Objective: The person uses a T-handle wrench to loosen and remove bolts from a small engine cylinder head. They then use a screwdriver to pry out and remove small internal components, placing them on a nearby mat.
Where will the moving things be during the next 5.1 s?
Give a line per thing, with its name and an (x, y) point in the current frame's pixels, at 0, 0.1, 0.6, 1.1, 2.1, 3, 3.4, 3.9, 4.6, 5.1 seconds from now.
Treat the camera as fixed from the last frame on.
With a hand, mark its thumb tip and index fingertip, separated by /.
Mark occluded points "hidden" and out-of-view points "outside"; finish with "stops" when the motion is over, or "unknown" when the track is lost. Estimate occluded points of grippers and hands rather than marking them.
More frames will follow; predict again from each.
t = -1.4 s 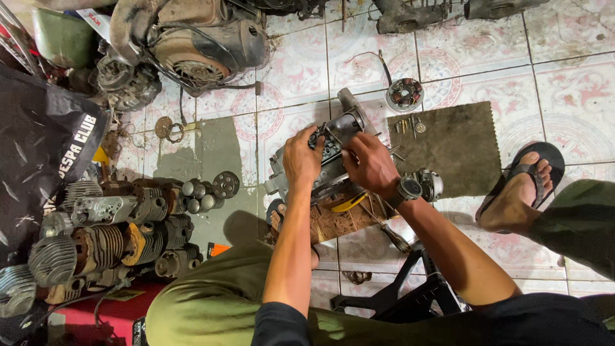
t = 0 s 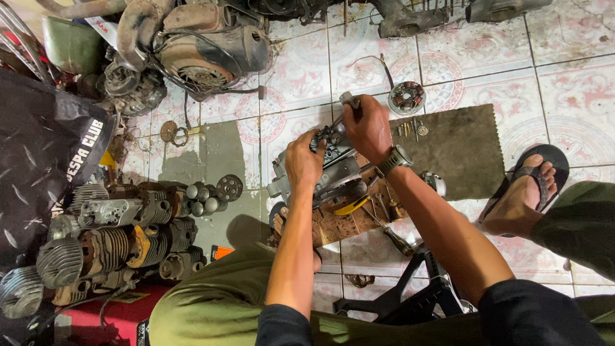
metal socket wrench: (340, 119) (339, 119) (337, 125) (344, 147) (338, 122) (341, 144) (348, 129) (338, 124) (334, 144) (336, 146)
right hand: (346, 107)/(353, 110) (343, 107)/(351, 112) (336, 128)/(339, 129) (348, 156)/(352, 156) (339, 116)/(345, 116) (350, 154)/(353, 152) (361, 129)/(366, 124) (341, 119)/(344, 111) (339, 152)/(337, 146) (344, 159)/(341, 148)

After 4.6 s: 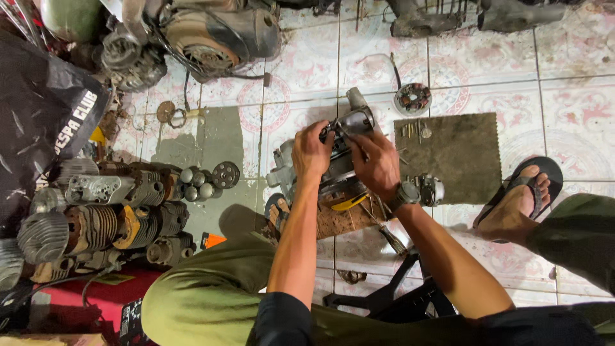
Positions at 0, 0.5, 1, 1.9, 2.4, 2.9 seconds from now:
metal socket wrench: (347, 136) (348, 138) (358, 125) (346, 120) (351, 141) (359, 134)
right hand: (352, 144)/(350, 138) (355, 151)/(353, 140) (371, 126)/(376, 117) (350, 118)/(351, 114) (357, 153)/(356, 144) (367, 148)/(364, 140)

